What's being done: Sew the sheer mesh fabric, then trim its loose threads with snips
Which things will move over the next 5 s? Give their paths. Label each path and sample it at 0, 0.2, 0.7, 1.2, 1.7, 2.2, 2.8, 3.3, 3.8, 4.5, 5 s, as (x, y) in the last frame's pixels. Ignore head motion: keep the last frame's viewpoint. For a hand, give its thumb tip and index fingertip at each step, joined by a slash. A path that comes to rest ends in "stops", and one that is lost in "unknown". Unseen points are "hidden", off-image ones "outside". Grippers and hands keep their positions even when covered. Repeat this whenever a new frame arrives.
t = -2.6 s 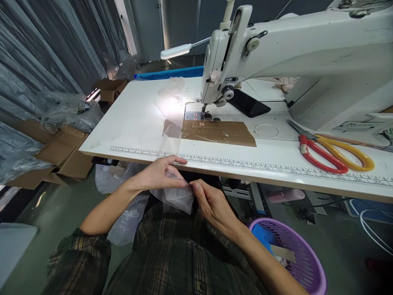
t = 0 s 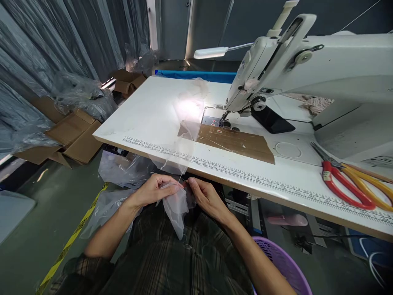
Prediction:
blue-handled thread snips: (186, 184) (187, 184) (190, 184) (193, 184) (207, 185) (203, 189) (200, 192) (202, 183) (190, 182) (195, 184) (199, 185)
left hand: (182, 187)/(183, 189) (181, 186)/(183, 189) (181, 185)/(182, 190) (185, 191)/(175, 202) (185, 188)/(187, 193) (186, 189)/(187, 195) (178, 177)/(180, 173) (186, 203)/(190, 190) (182, 162)/(188, 174) (183, 167)/(186, 177) (183, 214)/(181, 232)
right hand: (188, 179)/(185, 192) (186, 176)/(186, 191) (186, 181)/(189, 196) (180, 184)/(179, 188) (197, 183)/(190, 187) (191, 188)/(193, 201) (190, 189)/(190, 192) (191, 175)/(186, 189) (194, 176)/(183, 189) (193, 176)/(188, 188) (187, 178)/(183, 179)

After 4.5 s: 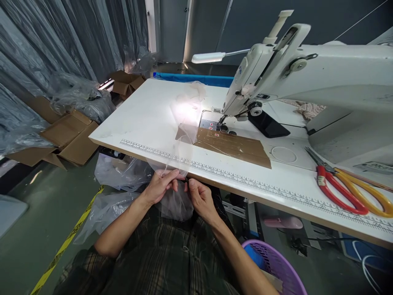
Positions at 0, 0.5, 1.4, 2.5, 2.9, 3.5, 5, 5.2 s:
sheer pale pink mesh fabric: (181, 157) (178, 162) (180, 162) (178, 162) (178, 158) (173, 163) (179, 159) (178, 158)
blue-handled thread snips: (193, 188) (197, 189) (187, 195) (190, 206) (207, 197) (191, 223) (176, 188) (182, 193)
left hand: (180, 170)/(184, 181) (180, 219)/(178, 237) (180, 197)/(178, 197) (179, 194)/(181, 196) (184, 204)/(188, 191) (134, 175)/(177, 180) (171, 193)/(168, 193) (171, 196)/(168, 195)
right hand: (190, 180)/(185, 192) (184, 182)/(180, 183) (189, 198)/(183, 206) (177, 211)/(182, 210) (193, 190)/(193, 187) (174, 222)/(175, 232) (177, 189)/(173, 197) (170, 194)/(167, 190)

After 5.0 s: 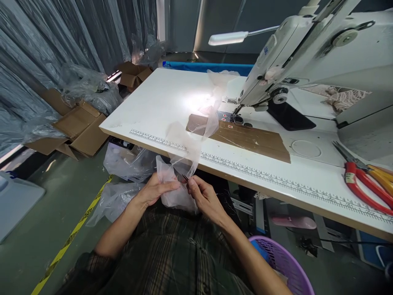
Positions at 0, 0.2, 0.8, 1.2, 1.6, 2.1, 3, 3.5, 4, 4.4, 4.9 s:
sheer pale pink mesh fabric: (189, 150) (188, 149) (188, 149) (188, 149) (188, 150) (191, 150) (201, 157) (202, 151) stops
blue-handled thread snips: (185, 179) (192, 184) (197, 190) (201, 194) (204, 197) (212, 183) (198, 217) (227, 192) (222, 203) (224, 195) (223, 192)
left hand: (180, 184)/(177, 184) (181, 187)/(177, 186) (181, 185)/(178, 186) (181, 188)/(178, 187) (184, 179)/(178, 169) (195, 170)/(193, 177) (192, 183)/(195, 187) (183, 177)/(174, 168) (210, 196)/(213, 195) (202, 180)/(198, 189) (202, 186)/(200, 187)
right hand: (187, 180)/(183, 188) (179, 184)/(176, 181) (195, 184)/(186, 194) (186, 184)/(187, 195) (194, 195)/(199, 199) (201, 175)/(196, 184) (191, 216)/(181, 220) (210, 188)/(204, 195) (205, 203)/(204, 207) (209, 191)/(204, 194) (209, 190)/(203, 191)

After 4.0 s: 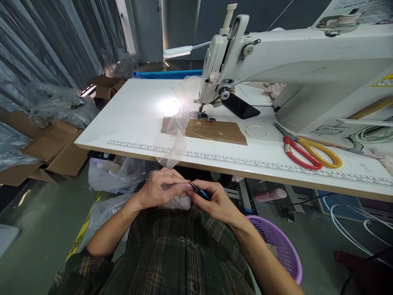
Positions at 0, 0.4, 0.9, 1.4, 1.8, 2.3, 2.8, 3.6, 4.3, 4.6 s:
blue-handled thread snips: (198, 190) (199, 183) (199, 181) (195, 183) (184, 180) hidden hidden (203, 207) (170, 178) (174, 182)
left hand: (187, 186)/(191, 185) (179, 174)/(178, 183) (180, 180)/(180, 181) (180, 180)/(178, 183) (180, 178)/(176, 182) (180, 177)/(177, 182) (179, 178)/(177, 182) (167, 176)/(177, 178) (163, 180)/(167, 182) (163, 181)/(167, 184)
right hand: (184, 194)/(185, 198) (186, 182)/(184, 187) (187, 182)/(183, 184) (186, 182)/(182, 183) (186, 178)/(187, 192) (190, 175)/(186, 187) (185, 178)/(190, 192) (189, 210)/(193, 211) (170, 175)/(174, 189) (169, 172)/(171, 184)

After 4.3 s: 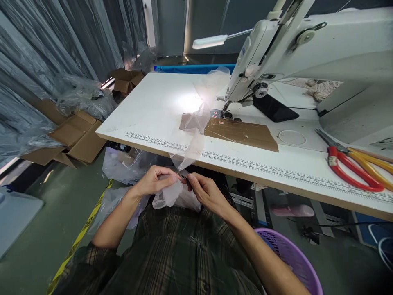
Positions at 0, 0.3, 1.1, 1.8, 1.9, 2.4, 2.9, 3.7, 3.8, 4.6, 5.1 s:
blue-handled thread snips: (186, 177) (189, 182) (198, 194) (223, 188) (225, 189) (202, 202) (195, 181) (189, 181) (190, 182) (204, 191) (217, 182)
left hand: (178, 178)/(181, 181) (179, 179)/(182, 183) (187, 187)/(187, 191) (190, 168)/(186, 167) (187, 173)/(186, 176) (191, 200)/(190, 189) (187, 188)/(179, 184) (181, 184)/(183, 189) (181, 184)/(183, 189) (191, 180)/(192, 179) (188, 164)/(188, 170)
right hand: (187, 174)/(188, 189) (185, 171)/(186, 183) (185, 192)/(192, 196) (211, 182)/(211, 185) (210, 181)/(209, 185) (189, 196)/(186, 199) (194, 185)/(191, 193) (191, 177)/(186, 189) (188, 180)/(185, 194) (191, 192)/(198, 196) (203, 176)/(203, 179)

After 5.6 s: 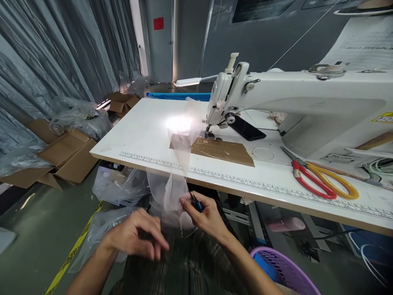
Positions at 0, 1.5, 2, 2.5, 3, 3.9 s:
blue-handled thread snips: (196, 202) hidden (194, 211) (200, 196) (185, 229) hidden
left hand: (161, 251)/(170, 247) (174, 200)/(175, 203) (180, 198)/(181, 198) (185, 229)/(187, 211) (156, 198)/(159, 191) (175, 199)/(179, 200)
right hand: (180, 198)/(180, 206) (177, 196)/(180, 210) (182, 211)/(186, 217) (187, 191)/(186, 193) (176, 232)/(180, 236) (182, 193)/(184, 208)

